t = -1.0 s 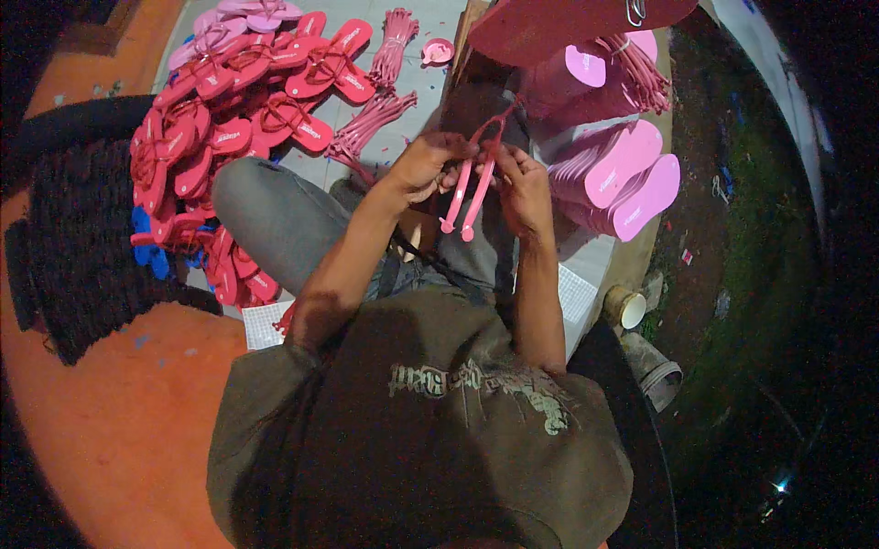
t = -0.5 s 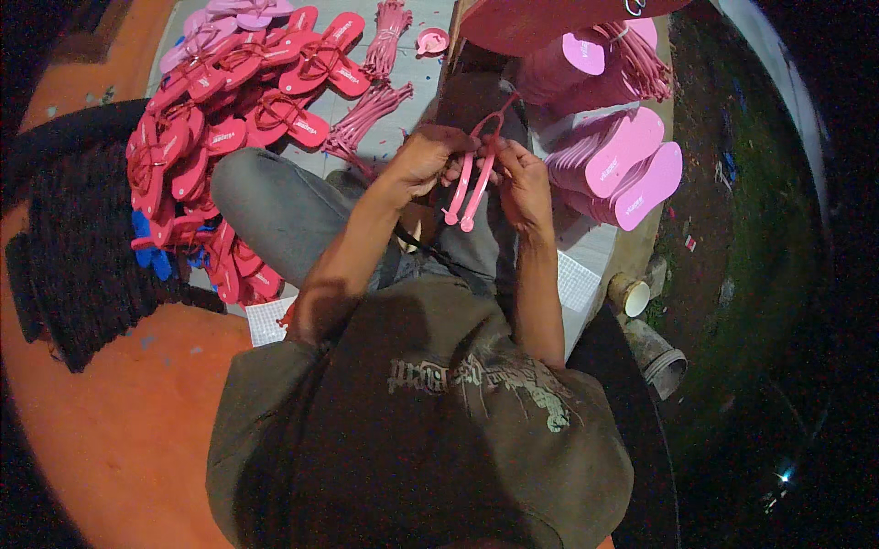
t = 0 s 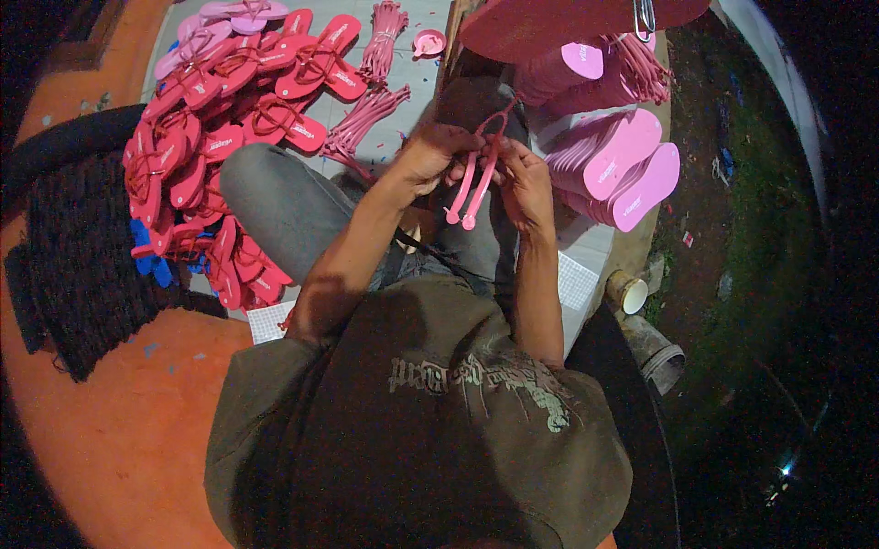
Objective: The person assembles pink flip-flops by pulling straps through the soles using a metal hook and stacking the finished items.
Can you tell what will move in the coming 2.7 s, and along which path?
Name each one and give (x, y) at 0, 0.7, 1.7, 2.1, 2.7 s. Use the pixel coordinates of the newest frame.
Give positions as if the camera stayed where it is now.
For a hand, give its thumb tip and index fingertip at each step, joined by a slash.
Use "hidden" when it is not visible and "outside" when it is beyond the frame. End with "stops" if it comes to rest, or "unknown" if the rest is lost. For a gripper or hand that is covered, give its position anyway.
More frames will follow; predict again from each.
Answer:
pink flip-flop strap: (482, 155) (494, 218) (475, 248) stops
left hand: (478, 138)/(485, 152) (429, 164)/(427, 145) (425, 181)/(427, 189) (427, 165)/(451, 171) (430, 167)/(454, 166)
right hand: (508, 141)/(488, 139) (485, 190)/(520, 164) (469, 164)/(465, 162) (464, 169)/(443, 168) (465, 168)/(444, 165)

